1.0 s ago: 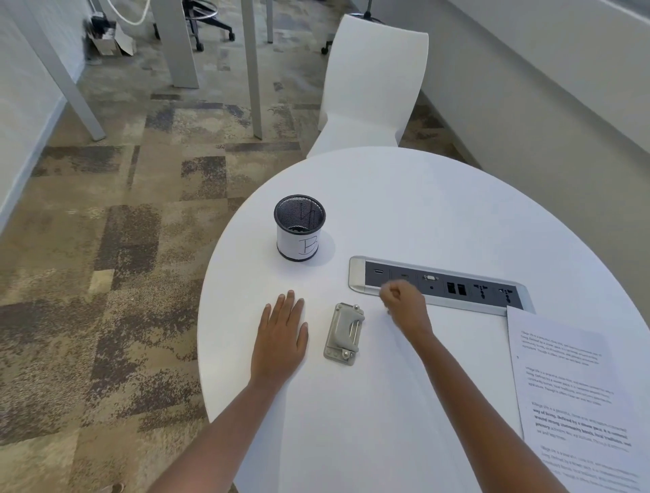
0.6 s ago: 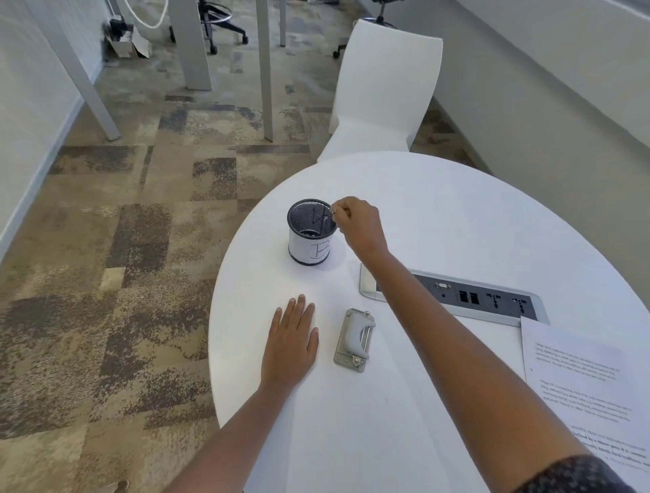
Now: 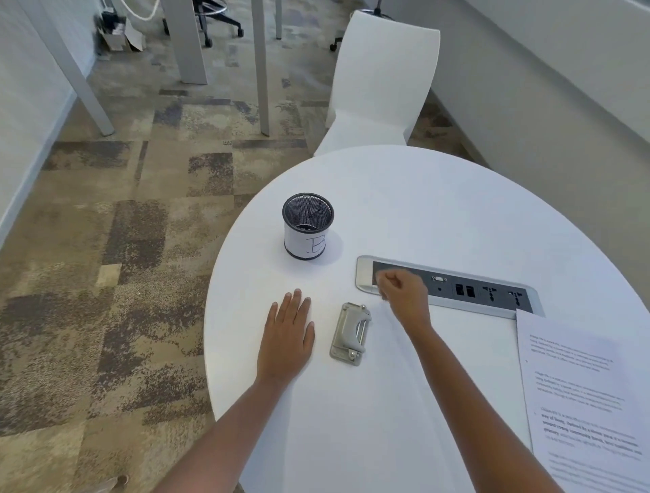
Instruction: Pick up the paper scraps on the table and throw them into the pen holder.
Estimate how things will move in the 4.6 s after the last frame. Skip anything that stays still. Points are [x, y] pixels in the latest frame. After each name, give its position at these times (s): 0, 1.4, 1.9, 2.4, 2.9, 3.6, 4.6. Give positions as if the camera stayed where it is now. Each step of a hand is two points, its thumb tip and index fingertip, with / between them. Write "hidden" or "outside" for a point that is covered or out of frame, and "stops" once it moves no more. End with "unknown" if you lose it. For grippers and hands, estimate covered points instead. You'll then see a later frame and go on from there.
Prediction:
tiny white paper scrap: hidden hidden [385, 359] [325, 212] hidden hidden hidden
left hand: [306, 327]/[302, 309] [305, 325]/[302, 307] [305, 326]/[303, 308] [306, 326]/[303, 308] [306, 326]/[304, 307] [309, 339]/[302, 318] [312, 349]/[304, 330]
right hand: [383, 280]/[379, 292] [423, 412]/[425, 404] [391, 350]/[390, 355] [330, 209]/[323, 218] [338, 232]/[333, 235] [412, 394]/[405, 390] [414, 393]/[411, 405]

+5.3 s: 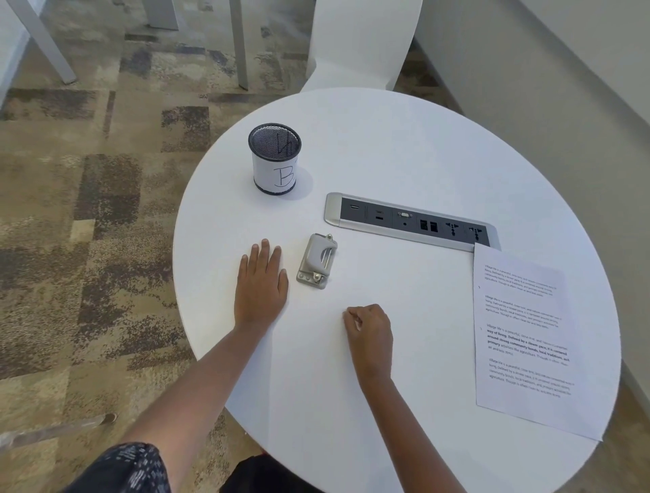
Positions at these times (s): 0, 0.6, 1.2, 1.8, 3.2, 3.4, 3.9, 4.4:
tiny white paper scraps: hidden hidden hidden hidden [348, 292] [350, 263] [302, 156] [281, 141]
left hand: [279, 274]/[274, 258] [279, 274]/[274, 258] [279, 275]/[274, 258] [279, 274]/[274, 258] [279, 273]/[274, 256] [281, 269]/[277, 251] [270, 238]/[267, 222] [269, 237]/[267, 219]
right hand: [351, 313]/[346, 312] [353, 307]/[352, 320] [357, 354]/[345, 331] [370, 310]/[366, 318] [355, 291]/[355, 298] [354, 264]/[356, 270] [306, 153]/[300, 159] [289, 137]/[284, 141]

